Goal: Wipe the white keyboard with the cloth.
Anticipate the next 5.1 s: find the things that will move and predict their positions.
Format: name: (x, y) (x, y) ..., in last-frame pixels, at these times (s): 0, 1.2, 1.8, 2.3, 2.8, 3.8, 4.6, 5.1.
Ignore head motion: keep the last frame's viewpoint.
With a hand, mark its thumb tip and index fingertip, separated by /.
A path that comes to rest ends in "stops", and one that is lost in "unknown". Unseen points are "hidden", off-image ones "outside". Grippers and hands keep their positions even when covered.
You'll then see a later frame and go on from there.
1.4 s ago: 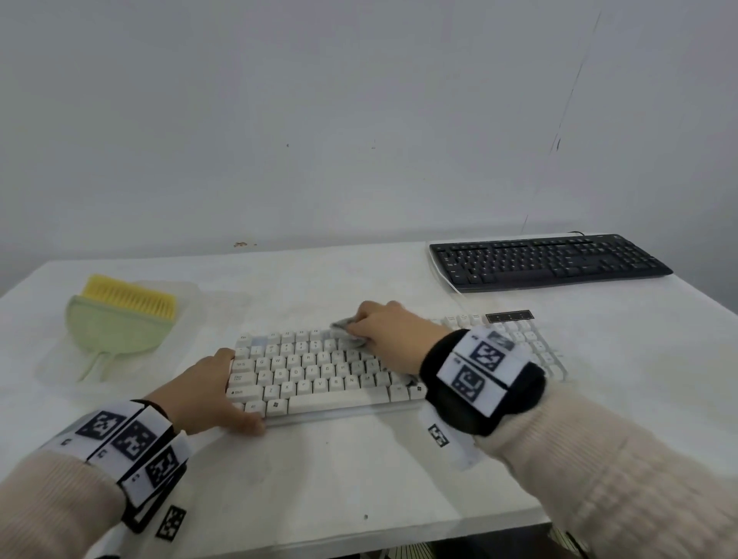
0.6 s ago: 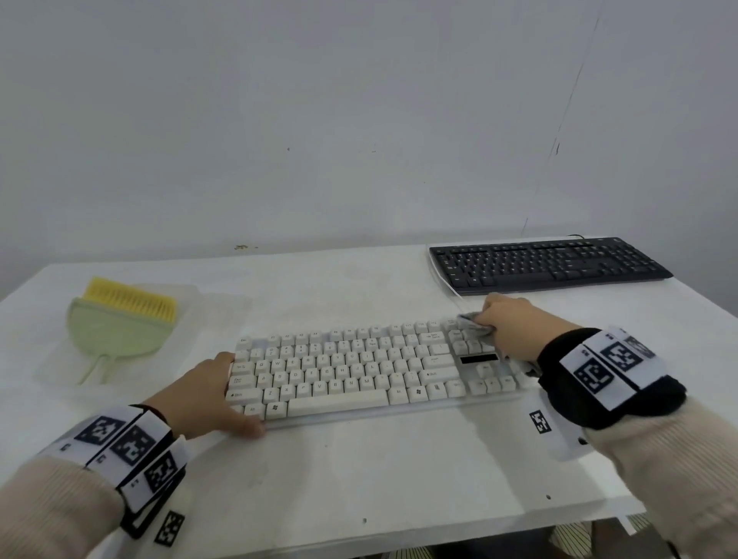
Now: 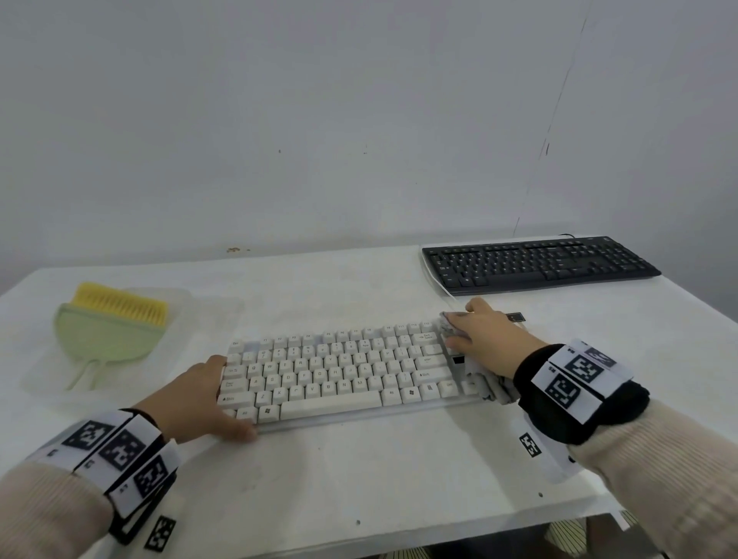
grey cloth: (475, 364) (458, 341) (458, 340) (458, 329) (557, 344) (545, 336) (233, 381) (311, 372)
left hand: (260, 437)/(239, 371) (261, 441)/(240, 375) (260, 436)/(238, 373) (261, 439)/(236, 374) (260, 435)/(237, 372) (261, 433)/(236, 369) (248, 432)/(229, 358) (249, 435)/(237, 341)
right hand: (446, 336)/(454, 330) (459, 330)/(460, 336) (451, 328)/(468, 343) (456, 327)/(464, 338) (539, 331)/(561, 346) (520, 311)/(526, 321) (237, 362)/(238, 367) (306, 352)/(310, 360)

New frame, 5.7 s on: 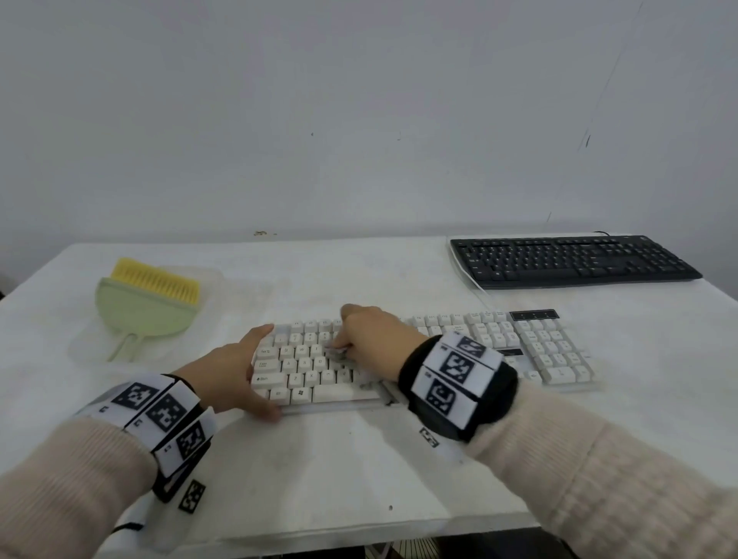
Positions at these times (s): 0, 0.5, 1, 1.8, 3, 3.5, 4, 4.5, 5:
grey cloth: (341, 356) (267, 364) (381, 350) (443, 343) (529, 350) (501, 344) (522, 344) (545, 339) (576, 343)
left hand: (283, 416)/(272, 321) (281, 412)/(269, 335) (284, 416)/(266, 334) (285, 415)/(266, 333) (288, 414)/(269, 339) (291, 414)/(266, 335) (290, 415)/(268, 334) (290, 414)/(267, 334) (291, 413)/(264, 330)
right hand: (336, 346)/(348, 346) (277, 353)/(282, 358) (386, 336)/(378, 336) (440, 329)/(436, 336) (517, 336)/(514, 338) (500, 332)/(490, 333) (522, 328)/(511, 335) (545, 324)/(531, 330) (581, 326)/(573, 337)

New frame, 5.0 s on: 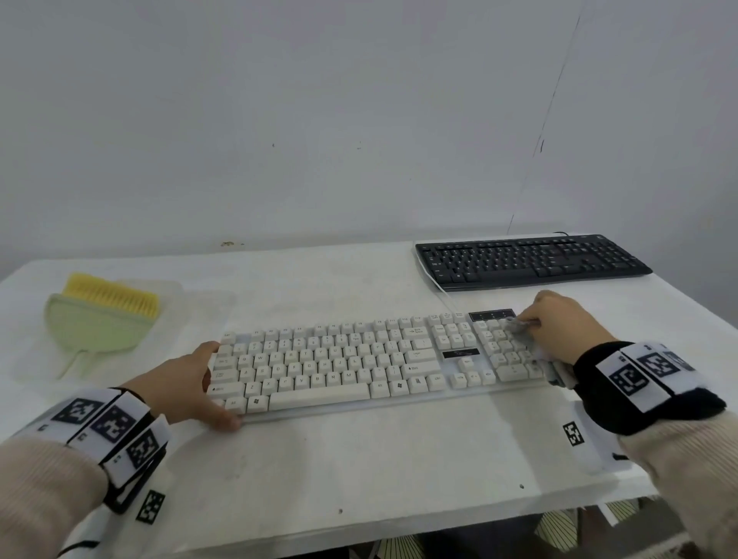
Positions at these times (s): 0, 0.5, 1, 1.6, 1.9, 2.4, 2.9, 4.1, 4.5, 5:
grey cloth: (529, 341) (318, 363) (244, 378) (250, 378) (316, 371) (319, 369) (347, 369) (369, 367) (452, 360) (394, 362)
right hand: (533, 324)/(527, 335) (300, 349)/(309, 360) (257, 363)/(256, 365) (268, 364)/(263, 369) (317, 357)/(317, 363) (328, 354)/(327, 359) (342, 359)/(347, 362) (371, 356)/(377, 356) (450, 340)/(454, 356) (389, 356)/(396, 353)

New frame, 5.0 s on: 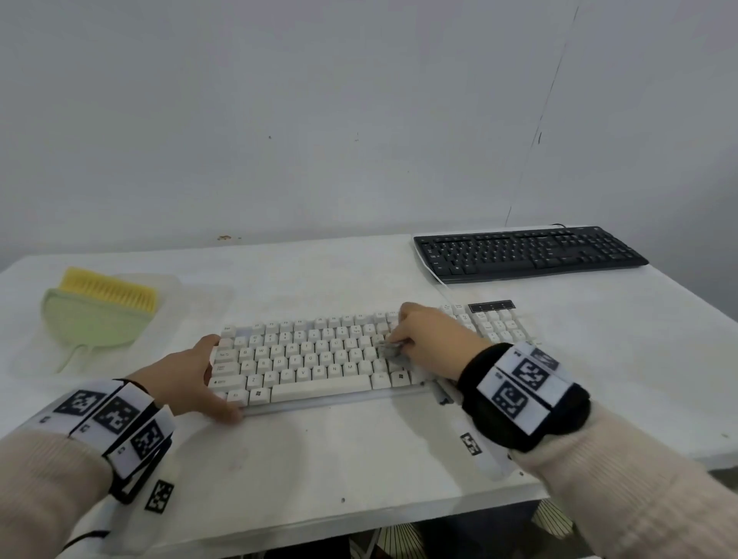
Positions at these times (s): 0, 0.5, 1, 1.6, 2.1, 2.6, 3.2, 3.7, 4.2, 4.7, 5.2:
grey cloth: (394, 354) (453, 351) (458, 358) (454, 351) (498, 344) (526, 340) (536, 342) (542, 342) (411, 338) (224, 390) (293, 376)
left hand: (246, 417)/(221, 336) (248, 417)/(221, 334) (247, 417)/(227, 340) (248, 417)/(224, 337) (247, 417)/(222, 336) (247, 416)/(220, 334) (247, 416)/(219, 334) (247, 417)/(221, 334) (248, 416)/(224, 335) (235, 414)/(224, 351) (243, 415)/(228, 340)
right hand: (390, 348)/(396, 345) (460, 333)/(452, 343) (455, 335)/(459, 348) (462, 334)/(461, 355) (487, 321)/(492, 335) (518, 330)/(521, 343) (519, 331)/(524, 333) (531, 324)/(523, 324) (368, 314)/(367, 316) (226, 375)/(216, 367) (297, 360)/(293, 366)

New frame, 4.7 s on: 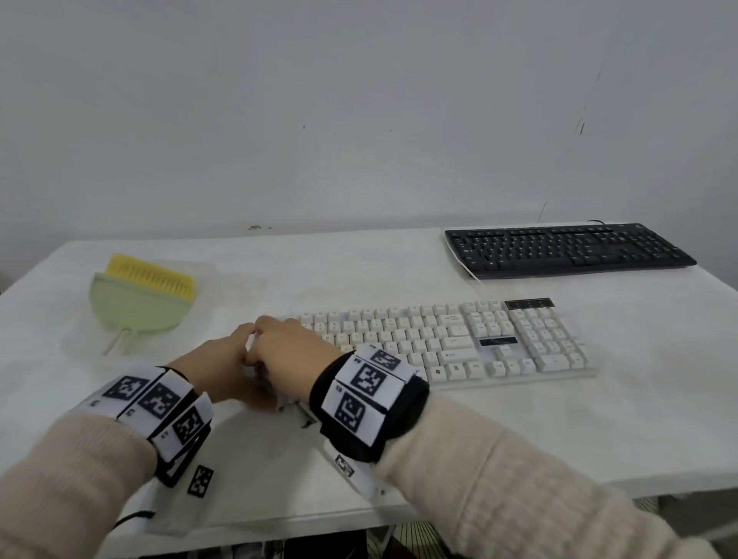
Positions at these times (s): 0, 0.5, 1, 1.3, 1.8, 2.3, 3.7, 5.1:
grey cloth: (263, 378) (330, 367) (331, 370) (368, 366) (275, 376) (363, 357) (492, 358) (538, 352)
left hand: (272, 402)/(260, 340) (280, 403)/(264, 329) (283, 404)/(265, 329) (283, 404)/(265, 329) (281, 399)/(264, 333) (281, 405)/(265, 330) (282, 406)/(259, 324) (284, 404)/(259, 323)
right hand: (265, 363)/(254, 355) (334, 351)/(330, 357) (323, 363)/(332, 369) (372, 358)/(367, 366) (277, 365)/(270, 357) (363, 342)/(353, 351) (479, 327)/(476, 340) (533, 332)/(523, 347)

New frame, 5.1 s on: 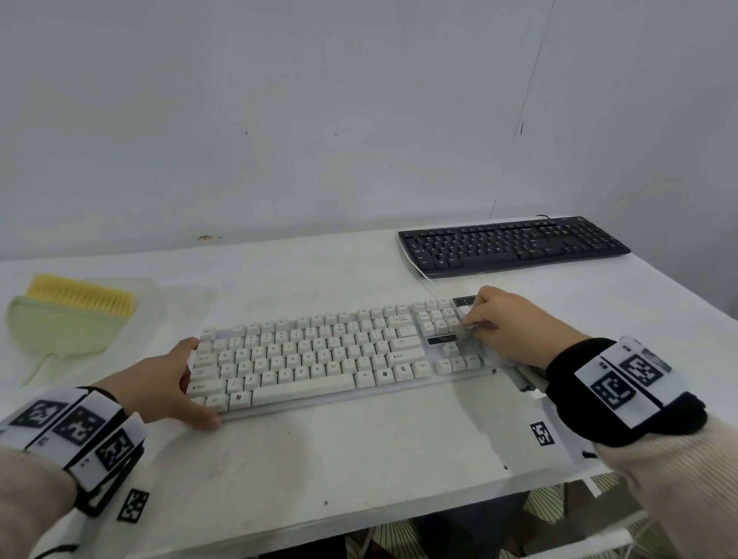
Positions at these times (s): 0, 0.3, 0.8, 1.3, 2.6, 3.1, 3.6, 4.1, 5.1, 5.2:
grey cloth: (481, 347) (503, 352) (498, 352) (566, 353) (207, 409) (308, 392) (257, 405) (344, 387) (399, 398) (419, 393)
left hand: (226, 420)/(202, 338) (225, 421)/(204, 338) (227, 420)/(204, 337) (228, 420)/(201, 336) (205, 429)/(202, 343) (210, 433)/(206, 340) (212, 430)/(209, 344) (227, 435)/(203, 338) (225, 424)/(203, 336) (224, 425)/(203, 337)
right hand: (475, 328)/(467, 343) (487, 338)/(485, 340) (483, 332)/(480, 341) (542, 332)/(550, 346) (205, 397)/(198, 380) (280, 372)/(294, 384) (255, 385)/(247, 389) (319, 360)/(314, 365) (369, 370)/(366, 378) (387, 367)/(389, 377)

